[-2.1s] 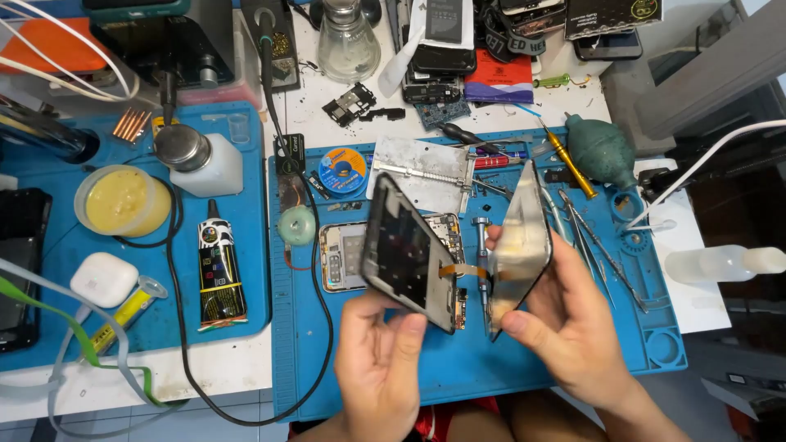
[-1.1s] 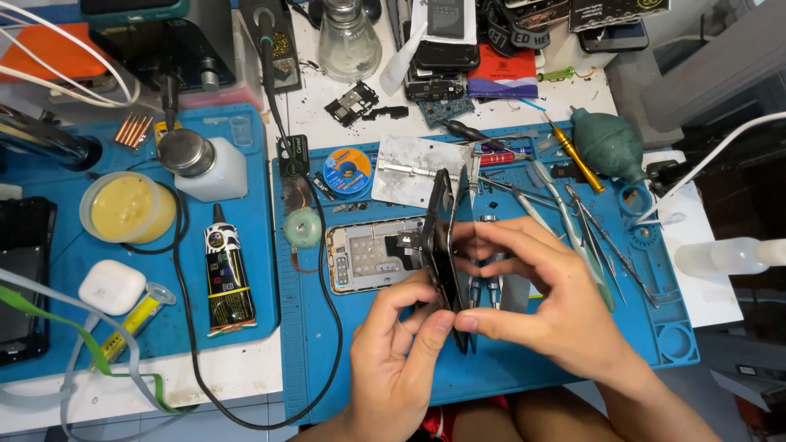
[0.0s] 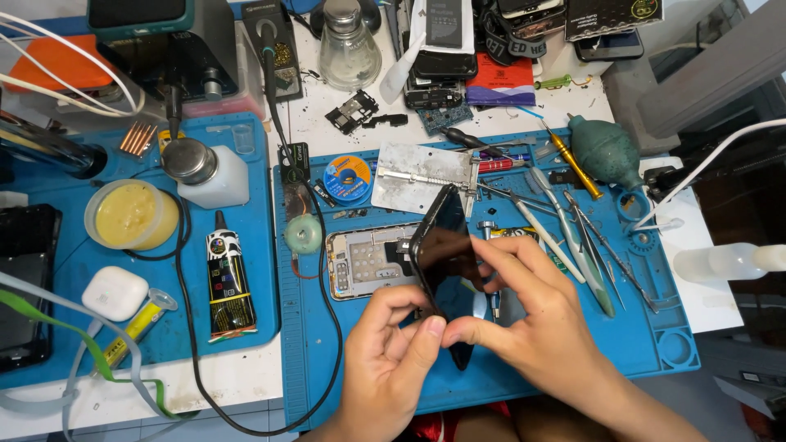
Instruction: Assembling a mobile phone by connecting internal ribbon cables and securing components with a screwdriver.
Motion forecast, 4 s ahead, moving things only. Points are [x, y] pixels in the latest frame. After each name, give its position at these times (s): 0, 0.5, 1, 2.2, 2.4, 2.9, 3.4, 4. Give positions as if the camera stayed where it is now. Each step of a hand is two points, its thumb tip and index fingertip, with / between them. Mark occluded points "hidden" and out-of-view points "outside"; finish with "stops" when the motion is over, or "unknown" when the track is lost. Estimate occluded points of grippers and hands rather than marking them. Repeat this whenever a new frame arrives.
phone midframe with orange ribbon cables: [430, 260] [428, 295] [433, 311] [440, 236] [426, 200] [397, 185] [320, 188] [333, 200]
black phone display panel: [450, 270] [432, 296] [437, 313] [441, 236] [427, 200] [398, 185] hidden hidden
left hand: [437, 324]/[433, 308] [390, 314]/[396, 307] [399, 325]/[393, 327] [399, 255]/[415, 239] [390, 229]/[379, 259] [367, 213]/[381, 222] [362, 204]/[383, 174] [333, 184]/[397, 196]
right hand: [445, 337]/[470, 241] [479, 306]/[466, 281] [475, 324]/[473, 310] [508, 158]/[499, 168] [500, 128]/[466, 145] [439, 230]/[448, 247] [373, 256]/[352, 237] [400, 256]/[395, 237]

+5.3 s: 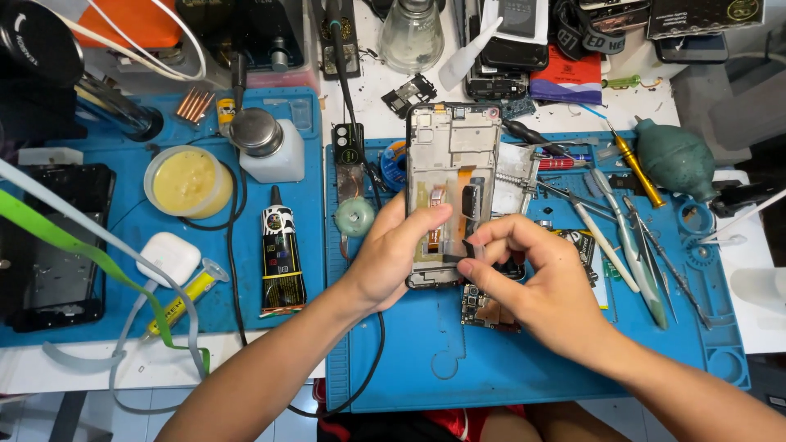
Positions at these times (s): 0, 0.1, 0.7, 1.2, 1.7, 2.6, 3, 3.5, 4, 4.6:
phone midframe with orange ribbon cables: [451, 196] [452, 199] [455, 204] [469, 208] [477, 211] [458, 201] [472, 228] [477, 223] [482, 225] [485, 228]
left hand: [445, 207]/[464, 182] [442, 198]/[468, 182] [446, 195]/[468, 192] [466, 220]/[478, 217] [455, 251]/[485, 216] [438, 252]/[472, 191] [453, 268]/[481, 236] [453, 256]/[487, 212] [465, 271]/[497, 220] [471, 254]/[495, 238]
right hand: [465, 267]/[473, 247] [462, 271]/[465, 244] [444, 274]/[442, 241] [413, 314]/[433, 237] [423, 323]/[446, 245] [430, 326]/[436, 250] [485, 203]/[485, 178] [495, 214]/[494, 214] [489, 194]/[494, 196] [488, 189]/[498, 189]

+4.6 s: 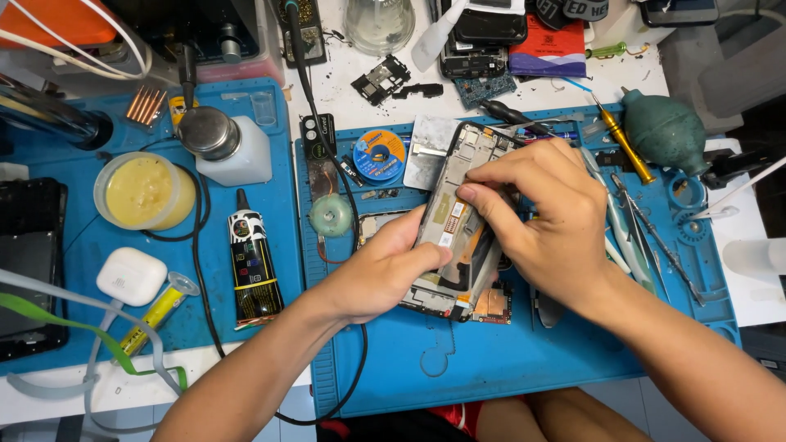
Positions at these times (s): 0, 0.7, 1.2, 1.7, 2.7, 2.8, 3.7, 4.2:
phone midframe with orange ribbon cables: [464, 221] [452, 226] [449, 226] [453, 226] [456, 219] stops
left hand: [451, 251]/[476, 231] [447, 227]/[471, 222] [435, 204]/[458, 237] [472, 273]/[455, 242] [419, 268]/[467, 207] [425, 268]/[469, 194] [433, 278]/[467, 213] [424, 271]/[465, 213]
right hand: [463, 181]/[474, 180] [471, 220]/[461, 204] [454, 210]/[457, 192] [445, 209]/[462, 215] [426, 257]/[432, 209] [423, 265]/[431, 208] [454, 235]/[440, 205] [424, 267]/[439, 190]

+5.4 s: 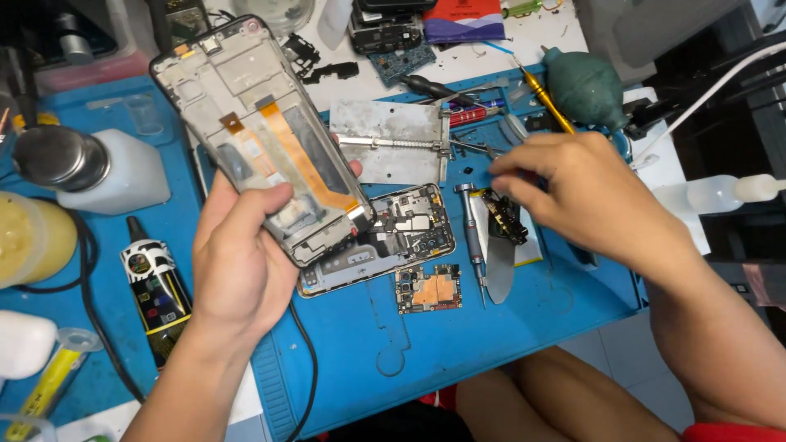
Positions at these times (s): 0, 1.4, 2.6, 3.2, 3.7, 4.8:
phone midframe with orange ribbon cables: [262, 141] [300, 154] [305, 156] [307, 154] [310, 159] [353, 178]
small black charging circuit board: [505, 217] [362, 247] [363, 247] [367, 242] [377, 245] [382, 273]
left hand: [278, 189]/[273, 120] [318, 200]/[319, 139] [328, 206]/[325, 144] [372, 258]/[332, 164] [370, 258]/[332, 158] [376, 276]/[367, 168]
right hand: [496, 182]/[490, 175] [402, 256]/[384, 246] [412, 252]/[386, 241] [404, 266]/[382, 243] [408, 249]/[393, 233] [400, 276]/[399, 260]

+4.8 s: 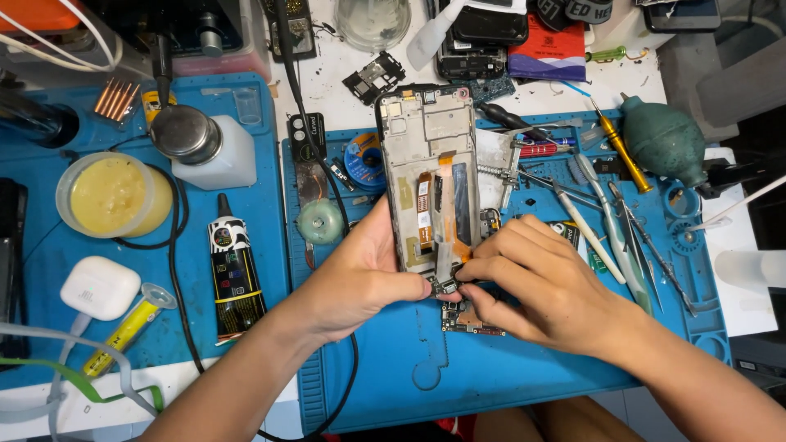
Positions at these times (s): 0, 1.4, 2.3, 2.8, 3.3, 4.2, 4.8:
phone midframe with orange ribbon cables: [430, 190] [431, 188] [429, 187] [416, 180] [412, 178] [414, 178] [420, 180]
small black charging circuit board: [443, 285] [453, 287] [461, 282] [440, 284] [437, 278] [444, 270] [448, 271]
left hand: [437, 287]/[443, 183] [442, 289]/[444, 182] [471, 290]/[435, 174] [444, 252]/[418, 163] [440, 246]/[409, 158] [444, 280]/[413, 161] [436, 276]/[409, 157]
right hand: [463, 291]/[463, 276] [489, 274]/[482, 257] [469, 260]/[484, 243] [484, 271]/[488, 261] [474, 288]/[464, 260] [474, 284]/[471, 261] [473, 287]/[473, 262]

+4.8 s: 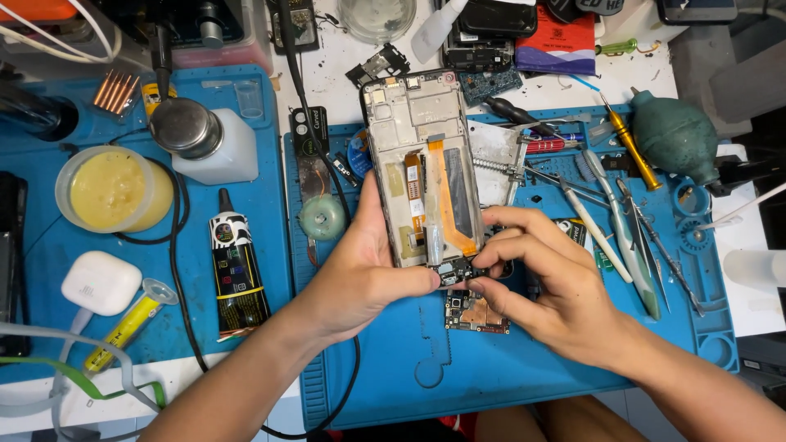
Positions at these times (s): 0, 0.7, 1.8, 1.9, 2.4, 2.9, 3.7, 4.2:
left hand: [439, 275]/[412, 154] [441, 282]/[414, 154] [439, 272]/[404, 150] [439, 270]/[404, 150] [452, 269]/[417, 160] [454, 266]/[420, 163] [450, 262]/[421, 167] [448, 258]/[412, 165]
right hand: [477, 287]/[477, 261] [480, 286]/[477, 270] [480, 273]/[484, 236] [479, 270]/[483, 235] [478, 276]/[486, 248] [477, 262]/[483, 247] [473, 254]/[475, 244] [472, 251]/[471, 243]

